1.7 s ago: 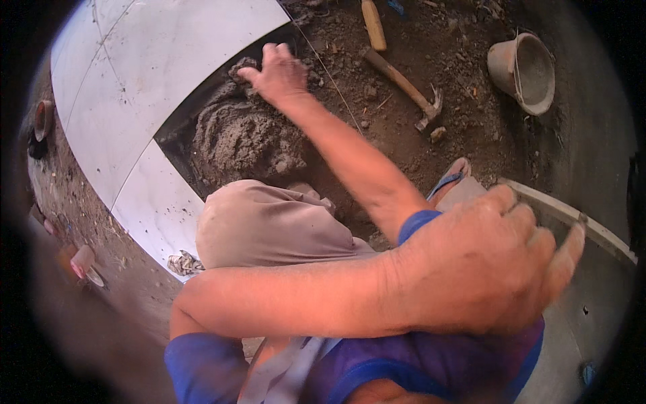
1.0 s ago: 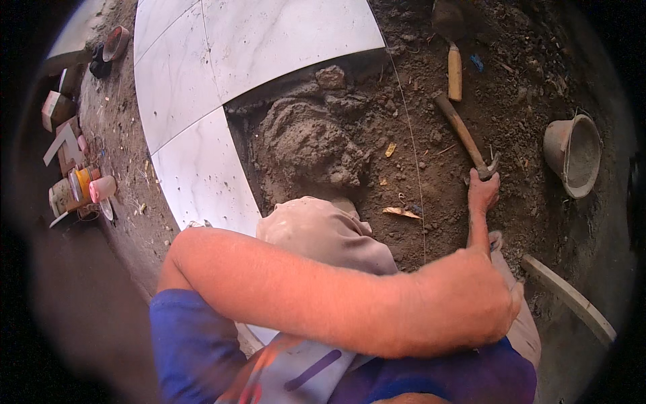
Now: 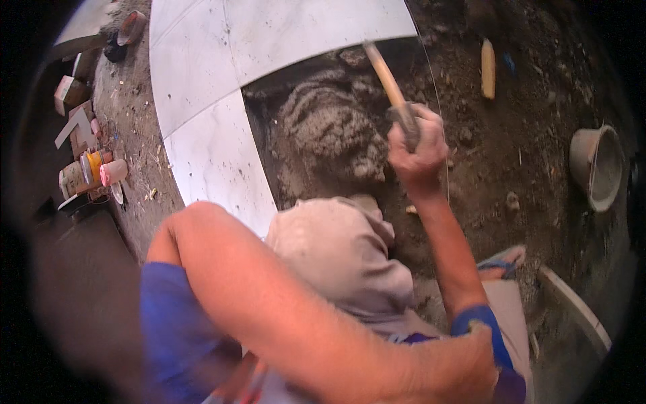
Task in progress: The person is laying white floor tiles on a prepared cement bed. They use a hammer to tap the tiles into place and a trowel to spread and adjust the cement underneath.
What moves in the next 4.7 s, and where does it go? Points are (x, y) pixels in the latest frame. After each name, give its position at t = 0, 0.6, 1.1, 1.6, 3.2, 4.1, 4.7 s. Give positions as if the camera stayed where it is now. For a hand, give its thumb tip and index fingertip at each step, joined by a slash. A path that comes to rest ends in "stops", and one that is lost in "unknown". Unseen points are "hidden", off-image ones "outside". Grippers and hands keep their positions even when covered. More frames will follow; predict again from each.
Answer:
claw hammer with wooden handle: (392, 91) (369, 89) (383, 80) (386, 81) (389, 99) (382, 71) outside
small chunk of stone: (353, 56) (344, 56) (340, 51) (336, 52) hidden hidden hidden
left hand: (459, 400)/(461, 378) (441, 403)/(445, 377) (432, 403)/(437, 374) outside/(420, 376) (477, 269)/(506, 202) (234, 42)/(218, 35) (234, 43)/(216, 38)
right hand: (400, 135)/(414, 124) (397, 115)/(408, 104) (408, 115)/(417, 106) (416, 114)/(426, 112) (424, 132)/(427, 135) (448, 123)/(457, 110) outside

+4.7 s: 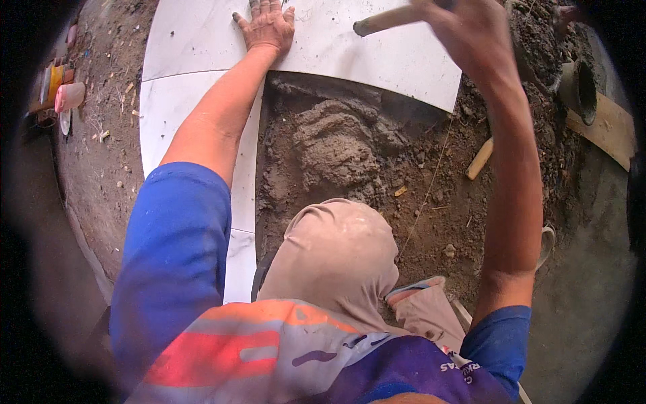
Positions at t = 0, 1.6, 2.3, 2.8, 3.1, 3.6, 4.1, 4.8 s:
claw hammer with wooden handle: (402, 16) outside (519, 20) (518, 182) (515, 177) stops
cement trowel with yellow handle: (482, 156) (482, 156) (482, 156) (482, 156) (482, 156) (432, 185) (438, 155) (438, 163)
left hand: (284, 14)/outside outside outside (302, 0)/outside (278, 15)/outside (283, 17)/outside unknown
right hand: outside (414, 7)/(421, 5) (530, 17)/(537, 23) (523, 205)/(517, 202) (490, 171)/(497, 176) (421, 244)/(429, 233) (439, 195)/(448, 191) (445, 209)/(454, 199)

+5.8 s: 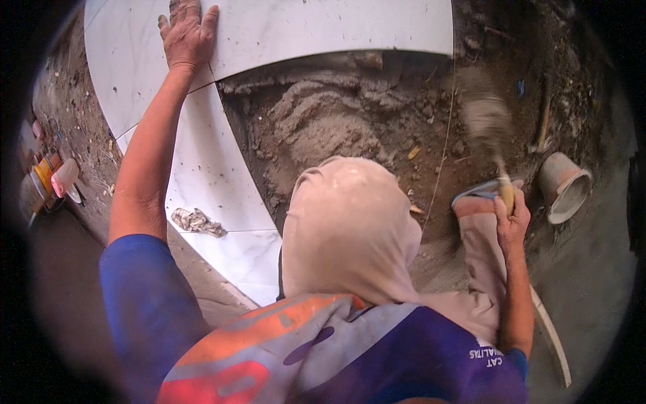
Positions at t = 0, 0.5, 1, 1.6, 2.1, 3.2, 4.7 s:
claw hammer with wooden handle: (545, 119) (545, 119) (545, 119) (545, 119) (545, 119) (535, 110) (544, 130)
cement trowel with yellow handle: (493, 136) (509, 117) (509, 117) (509, 117) (530, 94) (529, 83) (529, 83)
small chunk of stone: (367, 61) (367, 61) (374, 61) (417, 172) stops
right hand: (497, 200)/(501, 187) (390, 70)/(397, 64) (389, 63)/(390, 63) (517, 128)/(522, 125) (507, 129)/(513, 133) (530, 116)/(540, 117) (534, 143)/(539, 144)

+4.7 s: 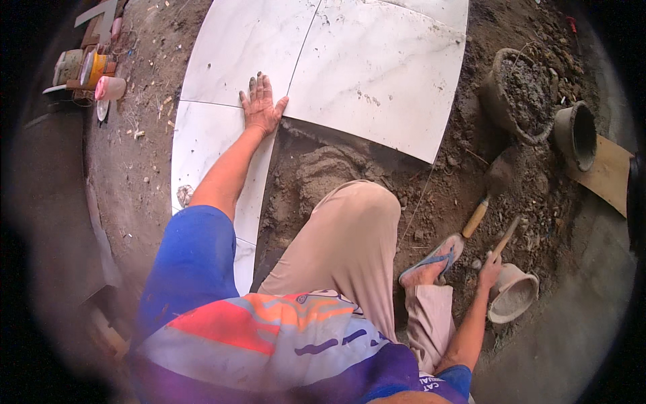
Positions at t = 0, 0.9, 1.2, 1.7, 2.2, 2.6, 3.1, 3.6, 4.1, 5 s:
claw hammer with wooden handle: (503, 243) (499, 28) (494, 23) (466, 16) (461, 17) (459, 24) (402, 33) (389, 34) (317, 54) (316, 42)
left hand: (287, 100)/(264, 77) (291, 119)/(255, 77) unknown
right hand: (490, 252)/(496, 255) (510, 14)/(523, 19) (504, 9)/(512, 16) outside outside (471, 0)/(476, 5) (406, 10)/(409, 11) (390, 6)/(398, 8) (318, 33)/(327, 30) (325, 10)/outside

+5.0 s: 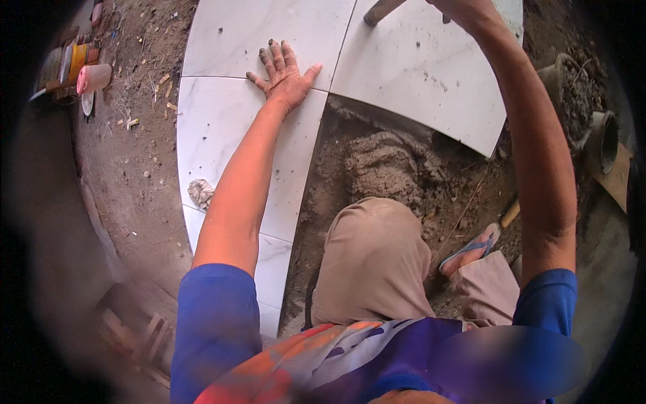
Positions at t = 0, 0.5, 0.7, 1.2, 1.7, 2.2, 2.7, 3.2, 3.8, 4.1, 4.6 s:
claw hammer with wooden handle: (386, 7) (450, 133) (474, 150) (498, 159) (532, 142) (557, 96) (540, 90) (544, 62) (526, 44) (511, 46) (516, 65)
left hand: (321, 68)/(281, 43) (334, 81)/(284, 42) (317, 85)/(275, 45) (404, 39)/(360, 13) (409, 2)/outside (468, 52)/(437, 5) (451, 23)/outside (370, 34)/(337, 5) (359, 40)/(337, 15) stops
right hand: outside (472, 144)/(478, 138) (481, 164)/(489, 158) (493, 177)/(500, 178) (536, 147)/(541, 146) (572, 88)/(574, 92) (555, 78)/(557, 80) (558, 50)/(561, 48) (544, 28)/(546, 26) (529, 26)/(535, 32) (542, 58)/(541, 50)

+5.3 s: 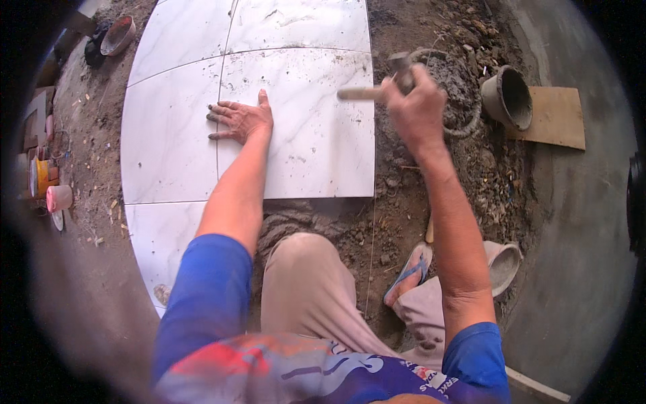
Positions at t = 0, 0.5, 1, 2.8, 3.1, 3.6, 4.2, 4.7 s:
claw hammer with wooden handle: (373, 93) (393, 80) (479, 232) hidden hidden hidden hidden (564, 134)
cement trowel with yellow handle: (430, 227) (430, 227) (430, 227) hidden hidden hidden hidden (581, 137)
bucket full of wet mortar: (451, 93) (451, 93) (451, 93) (451, 93) (451, 93) (494, 41) (496, 18) (496, 3)
left hand: (262, 94)/(217, 103) (270, 95)/(225, 103) (266, 98)/(222, 107) (458, 61)/(422, 28) (472, 74)/(436, 51) (512, 47)/(492, 53) outside (601, 165)/(575, 153)
right hand: (389, 81)/(400, 86) (409, 69)/(418, 69) (475, 224)/(480, 218) (487, 111)/(486, 120) (477, 111)/(477, 120) (504, 148)/(501, 154) (550, 260)/(547, 262) (569, 209)/(566, 210)

